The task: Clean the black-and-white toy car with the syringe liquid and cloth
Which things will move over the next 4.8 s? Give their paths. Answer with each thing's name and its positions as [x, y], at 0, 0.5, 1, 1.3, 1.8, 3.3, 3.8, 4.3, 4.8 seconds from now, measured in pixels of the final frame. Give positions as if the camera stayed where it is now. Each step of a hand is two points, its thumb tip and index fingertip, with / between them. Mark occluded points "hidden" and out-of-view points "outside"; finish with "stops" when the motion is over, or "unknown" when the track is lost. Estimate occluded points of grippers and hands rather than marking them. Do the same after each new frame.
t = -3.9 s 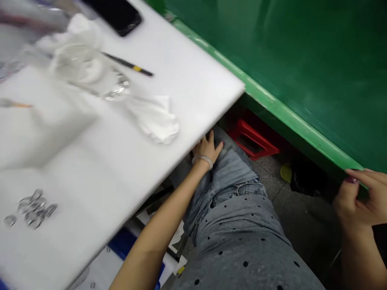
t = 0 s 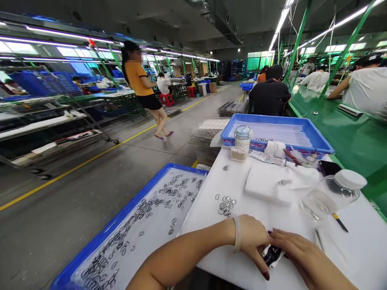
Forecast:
black-and-white toy car: [272, 255] [278, 256] [285, 257] [288, 248] [289, 246] [288, 246] [285, 257] stops
plastic syringe: [283, 183] [283, 183] [365, 227] [350, 238] [359, 257] [354, 267] [282, 188] stops
white cleaning cloth: [333, 246] [333, 246] [333, 246] [333, 246] [333, 246] [333, 246] [333, 246] [340, 266] outside
left hand: [268, 286]/[253, 254] [277, 274]/[287, 245] [292, 283]/[288, 242] [297, 266]/[290, 240] [298, 262]/[289, 237] [298, 262]/[288, 238] [286, 274]/[287, 242] stops
right hand: [293, 254]/[269, 242] [274, 193]/[274, 183] [301, 201]/[294, 196] [345, 237]/[306, 230] [341, 235]/[336, 264] outside/[343, 278] [328, 205]/[313, 196] [341, 234]/[342, 247] [368, 254]/outside

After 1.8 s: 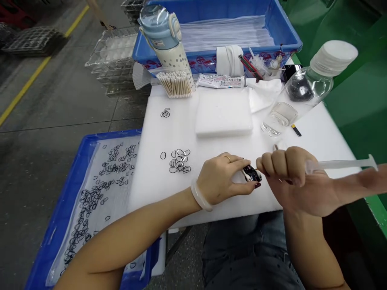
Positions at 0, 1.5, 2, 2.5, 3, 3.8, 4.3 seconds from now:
black-and-white toy car: [250, 174] [250, 174] [248, 181] [248, 179] [247, 181] [249, 184] [268, 231]
plastic syringe: [327, 165] [316, 175] [238, 112] stops
white cleaning cloth: [289, 168] [289, 168] [289, 168] [294, 168] [314, 180] outside [335, 125]
clear plastic bottle with white cap: [304, 91] [304, 91] [304, 91] [304, 91] [304, 91] [343, 88] [346, 92]
left hand: [259, 184]/[252, 164] [260, 184]/[251, 165] [249, 192]/[250, 168] [249, 192]/[250, 167] [248, 192]/[250, 167] [261, 198]/[260, 165] [226, 196]/[245, 198]
right hand: [322, 153]/[299, 182] outside/[307, 195] [302, 112]/[280, 108] [299, 142]/[297, 152] [318, 150]/[327, 166] outside [386, 80]/[370, 95]

